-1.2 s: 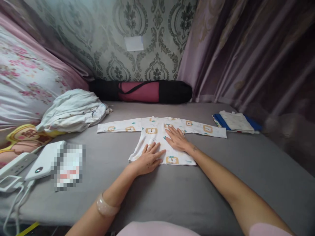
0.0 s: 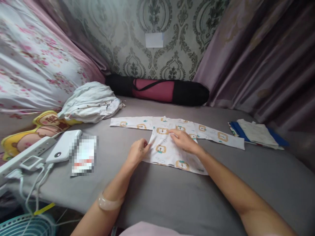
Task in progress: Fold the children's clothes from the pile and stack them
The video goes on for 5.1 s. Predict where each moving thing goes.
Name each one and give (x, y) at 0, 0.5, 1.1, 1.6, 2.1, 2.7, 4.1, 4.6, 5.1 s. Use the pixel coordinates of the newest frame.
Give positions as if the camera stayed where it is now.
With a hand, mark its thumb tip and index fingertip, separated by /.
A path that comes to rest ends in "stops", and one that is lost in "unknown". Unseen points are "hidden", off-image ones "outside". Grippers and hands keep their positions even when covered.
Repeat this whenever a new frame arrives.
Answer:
left hand: (149, 145)/(147, 146) (149, 148)/(146, 149) (143, 146)/(143, 144) (141, 144)/(141, 145) (163, 157)/(163, 156) (173, 164)/(173, 166) (169, 162)/(162, 143) (180, 140)/(180, 142) (193, 141)/(196, 138)
right hand: (172, 136)/(167, 135) (165, 132)/(166, 126) (157, 140)/(157, 131) (140, 165)/(141, 150) (192, 157)/(190, 162) (204, 168)/(207, 174) (177, 169)/(171, 155) (199, 147)/(194, 147) (206, 138)/(200, 137)

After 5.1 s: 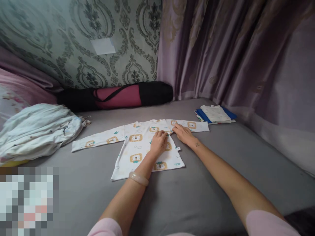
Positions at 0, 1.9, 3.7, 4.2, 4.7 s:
left hand: (167, 138)/(169, 134) (165, 129)/(165, 127) (135, 119)/(140, 123) (145, 129)/(138, 124) unknown

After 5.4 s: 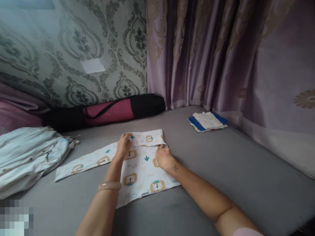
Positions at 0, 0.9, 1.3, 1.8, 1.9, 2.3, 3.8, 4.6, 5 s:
left hand: (129, 141)/(133, 136) (129, 144)/(130, 138) (138, 144)/(136, 139) (141, 144)/(135, 138) (142, 144)/(135, 138) (142, 144)/(135, 138) (144, 224)/(152, 201) (70, 168)/(63, 173) (68, 163)/(60, 165)
right hand: (160, 157)/(159, 151) (150, 136)/(150, 131) unknown

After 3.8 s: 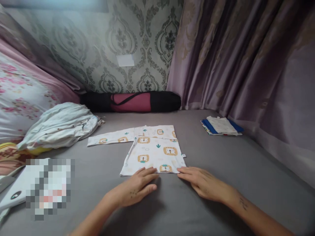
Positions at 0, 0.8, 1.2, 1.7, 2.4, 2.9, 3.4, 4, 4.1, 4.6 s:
left hand: (155, 188)/(162, 176) (97, 140)/(92, 142) (98, 135)/(93, 135) (97, 111)/(95, 110) (141, 107)/(145, 113) (137, 128)/(139, 126) (142, 132)/(140, 129) (139, 130)/(140, 125) (140, 131)/(141, 126) (143, 132)/(140, 128)
right hand: (192, 183)/(177, 176) (149, 133)/(145, 132) (139, 131)/(138, 129) (132, 133)/(136, 128) (166, 123)/(155, 128) (162, 124)/(160, 126) (171, 128)/(175, 123) (162, 127)/(160, 123) (147, 129)/(147, 125) (145, 133)/(148, 127)

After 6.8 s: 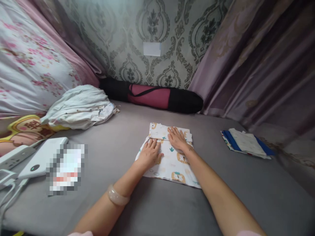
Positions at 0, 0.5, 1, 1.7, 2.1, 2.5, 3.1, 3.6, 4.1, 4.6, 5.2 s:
white lion-print child's shirt: (169, 151) (169, 151) (169, 151) (169, 151) (169, 151) (169, 151) (169, 151) (168, 150) (169, 150) (170, 141) (168, 135)
left hand: (162, 154)/(160, 144) (160, 156)/(159, 148) (160, 161)/(157, 160) (163, 156)/(160, 147) (168, 176)/(169, 157) (160, 185)/(171, 181) (135, 174)/(141, 172) (135, 167)/(139, 167) (139, 156)/(140, 156) (146, 132)/(144, 132) (149, 122)/(149, 120)
right hand: (170, 135)/(168, 129) (153, 130)/(153, 125) (148, 131)/(150, 124) (181, 137)/(182, 132) (181, 164)/(180, 152) (194, 192)/(184, 183) (205, 192)/(196, 186) (208, 177)/(199, 173) (210, 178)/(200, 172) (204, 147)/(201, 145) (195, 130)/(194, 129)

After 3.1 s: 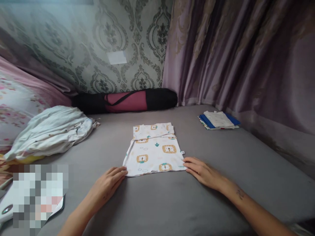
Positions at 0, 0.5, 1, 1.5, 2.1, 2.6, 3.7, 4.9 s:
white lion-print child's shirt: (154, 147) (154, 146) (154, 145) (153, 137) (153, 132) stops
left hand: (123, 176)/(130, 173) (121, 169)/(126, 169) (122, 159)/(124, 158) (125, 135)/(125, 135) (129, 125)/(130, 123) (133, 123)/(133, 121) (132, 141)/(130, 143) (134, 138)/(136, 136)
right hand: (188, 170)/(181, 168) (187, 156)/(181, 156) (189, 157)/(181, 154) (180, 133)/(179, 132) (173, 121)/(173, 120) (172, 121)/(173, 123) (176, 138)/(177, 140) (161, 128)/(164, 123)

